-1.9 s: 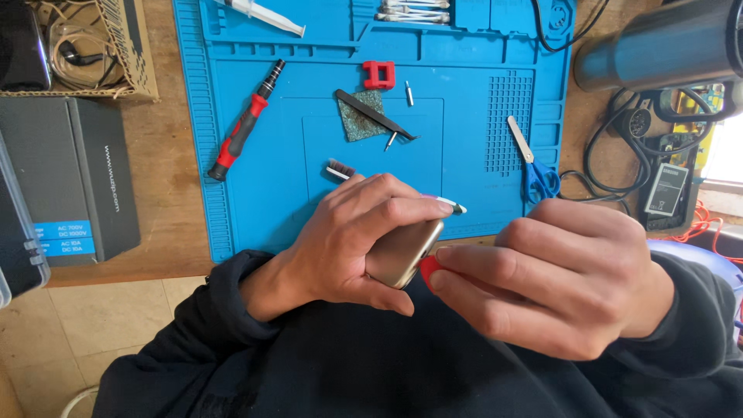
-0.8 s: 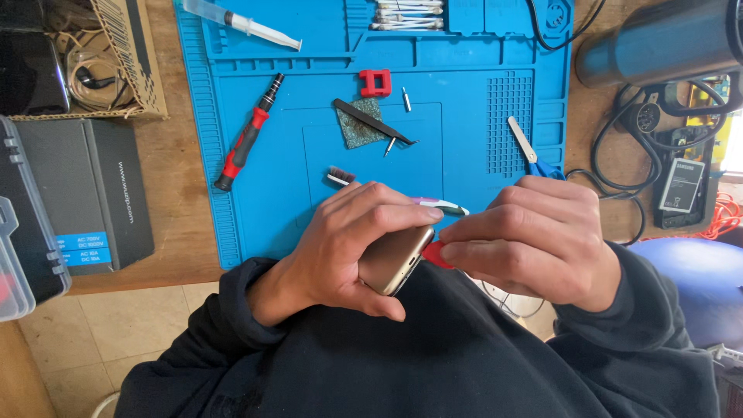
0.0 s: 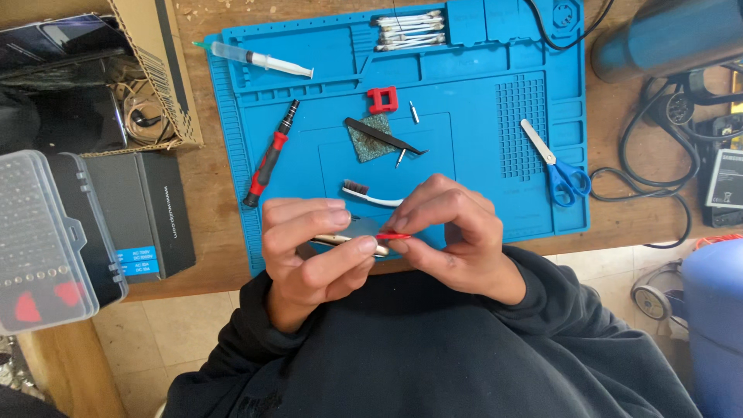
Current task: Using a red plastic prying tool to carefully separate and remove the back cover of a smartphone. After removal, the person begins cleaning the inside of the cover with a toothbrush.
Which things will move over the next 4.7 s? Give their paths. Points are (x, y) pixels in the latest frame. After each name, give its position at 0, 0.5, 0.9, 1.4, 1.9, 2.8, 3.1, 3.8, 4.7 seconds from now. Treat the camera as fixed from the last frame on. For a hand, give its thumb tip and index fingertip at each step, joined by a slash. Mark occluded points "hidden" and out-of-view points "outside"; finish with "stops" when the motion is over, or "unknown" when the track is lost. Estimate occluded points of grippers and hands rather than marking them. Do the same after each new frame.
black Motorola smartphone: (351, 238) (357, 226) (352, 227) (351, 222) (352, 221) (314, 216) (308, 214) (326, 229) (346, 240)
gold phone back cover: (351, 239) (359, 222) (355, 222) (354, 218) (355, 216) (316, 209) (310, 206) (332, 225) (354, 240)
left hand: (373, 256)/(376, 252) (387, 244)/(376, 241) (384, 241)/(367, 243) (386, 219)/(365, 240) (383, 248)/(365, 238) (344, 224)/(292, 224) (331, 223)/(277, 221) (362, 254)/(328, 240) (369, 271)/(350, 252)
right hand: (396, 244)/(403, 236) (399, 250)/(404, 242) (399, 251)/(404, 246) (394, 248)/(397, 249) (391, 246)/(405, 257) (372, 229)/(388, 242) (370, 230)/(390, 243) (355, 271)/(343, 204) (359, 276)/(342, 201)

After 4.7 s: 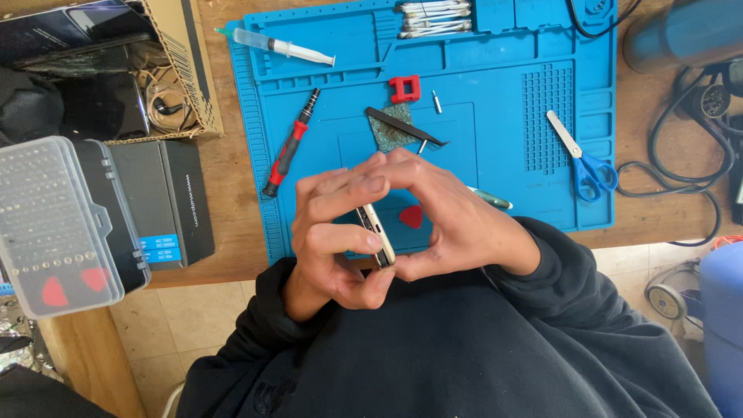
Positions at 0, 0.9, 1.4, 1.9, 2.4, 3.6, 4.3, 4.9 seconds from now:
black Motorola smartphone: (370, 232) (361, 222) (330, 202) (326, 200) (314, 189) (296, 181) (296, 197) (312, 209)
gold phone back cover: (378, 232) (368, 218) (338, 191) (329, 190) (315, 181) (299, 172) (305, 179) (320, 188)
red plastic prying pick: (411, 216) (411, 216) (412, 210) (390, 213) (399, 195) (381, 222) (388, 209) hidden
left hand: (393, 263)/(375, 244) (392, 263)/(367, 211) (347, 222)/(308, 172) (345, 210)/(290, 165) (344, 191)/(267, 144) (280, 172)/(287, 142) (269, 184)/(295, 134) (304, 204)/(309, 115)
right hand: (382, 268)/(367, 193) (375, 266)/(360, 172) (410, 226)/(435, 206) (381, 233)/(381, 212) (399, 218)/(399, 203) (381, 227)/(388, 226) (385, 209)/(400, 216) (376, 267)/(375, 193)

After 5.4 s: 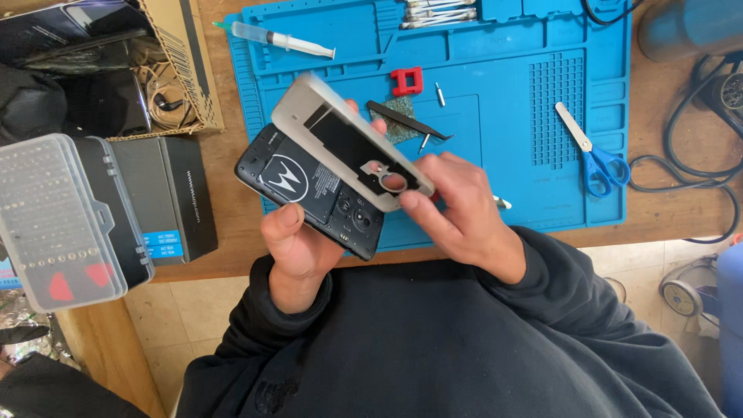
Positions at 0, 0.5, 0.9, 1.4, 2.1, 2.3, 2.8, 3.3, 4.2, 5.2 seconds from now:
black Motorola smartphone: (310, 192) (305, 186) (311, 188) (314, 190) (319, 192) (317, 190) (306, 190) (311, 191) (325, 185) (330, 214)
gold phone back cover: (352, 142) (386, 133) (498, 166) (552, 108) (579, 58) (566, 63) (546, 68) (540, 75) (516, 74) (504, 75)
left hand: (296, 206)/(304, 114) (269, 178)/(314, 120) (235, 182)/(325, 106) (240, 194)/(335, 116) (244, 201)/(346, 131) (238, 196)/(340, 140) (220, 204)/(296, 147) (222, 203)/(311, 145) (289, 180)/(306, 135) (380, 286)/(300, 199)
right hand: (403, 208)/(392, 193) (449, 168)/(439, 177) (553, 149)/(543, 156) (601, 121)/(609, 117) (600, 113)/(656, 54) (592, 115)/(657, 49) (581, 119)/(613, 73) (608, 126)/(593, 105) (525, 133)/(544, 101) (403, 228)/(418, 216)

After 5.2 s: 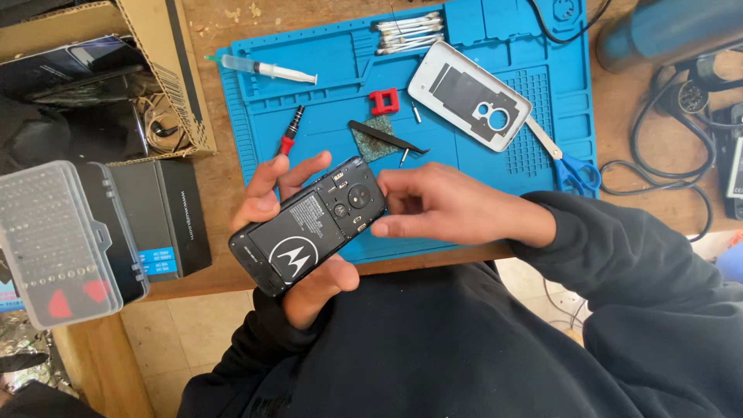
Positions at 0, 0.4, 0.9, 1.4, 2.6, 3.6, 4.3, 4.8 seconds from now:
black Motorola smartphone: (309, 225) (374, 174) (397, 179) (395, 176) (399, 182) (394, 188) (393, 194) (392, 194)
left hand: (355, 290)/(277, 211) (413, 280)/(342, 176) (430, 265)/(346, 157) (426, 252)/(350, 159) (426, 266)/(352, 162) (419, 275)/(354, 172) (414, 283)/(351, 185) (414, 282)/(352, 187)
right hand: (380, 237)/(396, 226) (414, 139)/(411, 151) (428, 136)/(430, 150) (435, 139)/(438, 145) (440, 140)/(440, 150) (428, 159)/(428, 159) (423, 151)/(422, 164) (417, 154)/(415, 164)

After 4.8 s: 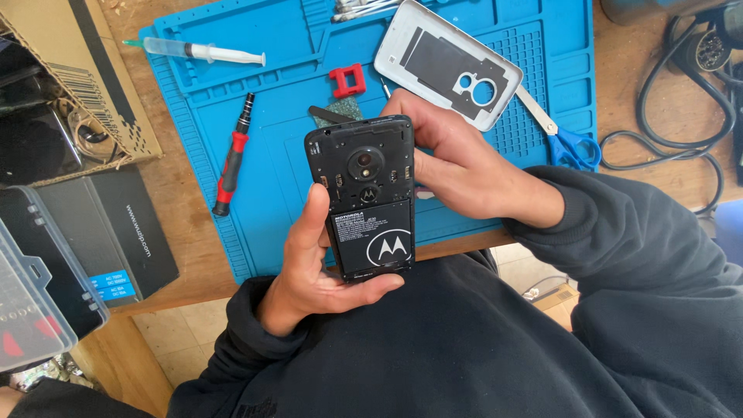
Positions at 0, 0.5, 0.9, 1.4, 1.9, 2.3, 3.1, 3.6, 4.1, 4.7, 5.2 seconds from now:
black Motorola smartphone: (363, 197) (265, 180) (291, 169) (310, 160) (314, 159) (324, 161) (345, 171) (489, 68) (517, 129) (469, 167) (525, 119)
pink and white toothbrush: (423, 193) (423, 193) (423, 193) (423, 193) (423, 193) (423, 193) (423, 193) (423, 193) (393, 215) (261, 169) (251, 163)
red and black screwdriver: (233, 156) (233, 156) (233, 156) (233, 156) (233, 156) (233, 156) (233, 156) (233, 156) (233, 156) (223, 147) (206, 142)
left hand: (397, 285)/(316, 194) (355, 257)/(183, 208) (363, 257)/(210, 183) (374, 250)/(243, 164) (377, 249)/(255, 159) (381, 256)/(267, 161) (390, 275)/(295, 170) (380, 281)/(285, 167) (396, 214)/(413, 200) (261, 168)/(260, 142) (254, 164)/(254, 142)
right hand: (386, 153)/(387, 160) (381, 169)/(369, 162) (377, 163)/(423, 156) (378, 169)/(425, 159) (395, 188)/(396, 139) (395, 216)/(346, 144) (382, 182)/(389, 170) (543, 85)/(543, 56) (538, 166)/(567, 140) (488, 186)/(504, 157) (550, 135)/(558, 91)

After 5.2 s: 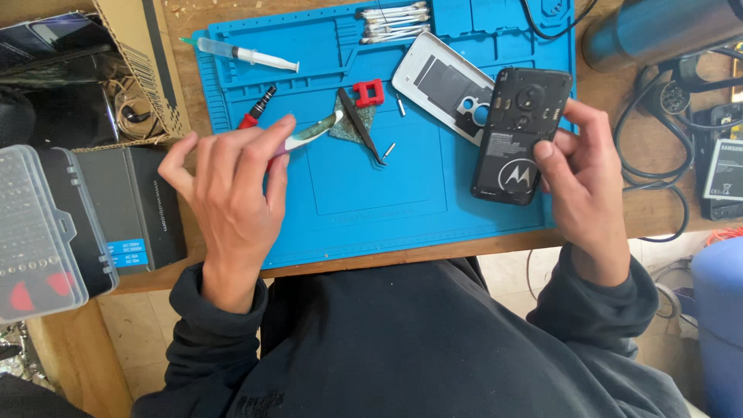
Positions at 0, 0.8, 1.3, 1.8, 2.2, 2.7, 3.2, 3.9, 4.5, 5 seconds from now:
black Motorola smartphone: (520, 136) (484, 129) stops
pink and white toothbrush: (282, 146) (396, 194) (495, 179) (426, 226) (407, 250) (387, 269) (354, 282) (361, 235) (327, 226) (318, 274)
black tweezers: (360, 125) (360, 125) (358, 120) (336, 112) (323, 110) (316, 107) (307, 108) (303, 110) (309, 121) (306, 115)
red and black screwdriver: (240, 129) (225, 128) stops
left hand: (283, 149)/(289, 127) (392, 189)/(400, 197) (383, 180)/(397, 153) (344, 157)/(341, 154) (308, 145)/(326, 149) (309, 140)/(323, 145) (306, 145)/(320, 148) (317, 148)/(322, 141) (316, 160)/(324, 131) (315, 153)/(325, 125)
right hand: (541, 149)/(548, 115) (467, 189)/(477, 146) (516, 217)/(519, 204) (454, 246)/(437, 226) (436, 264)/(417, 249) (422, 273)/(402, 259) (387, 275)/(362, 260) (394, 257)/(376, 242) (363, 250)/(339, 236) (362, 270)/(342, 264)

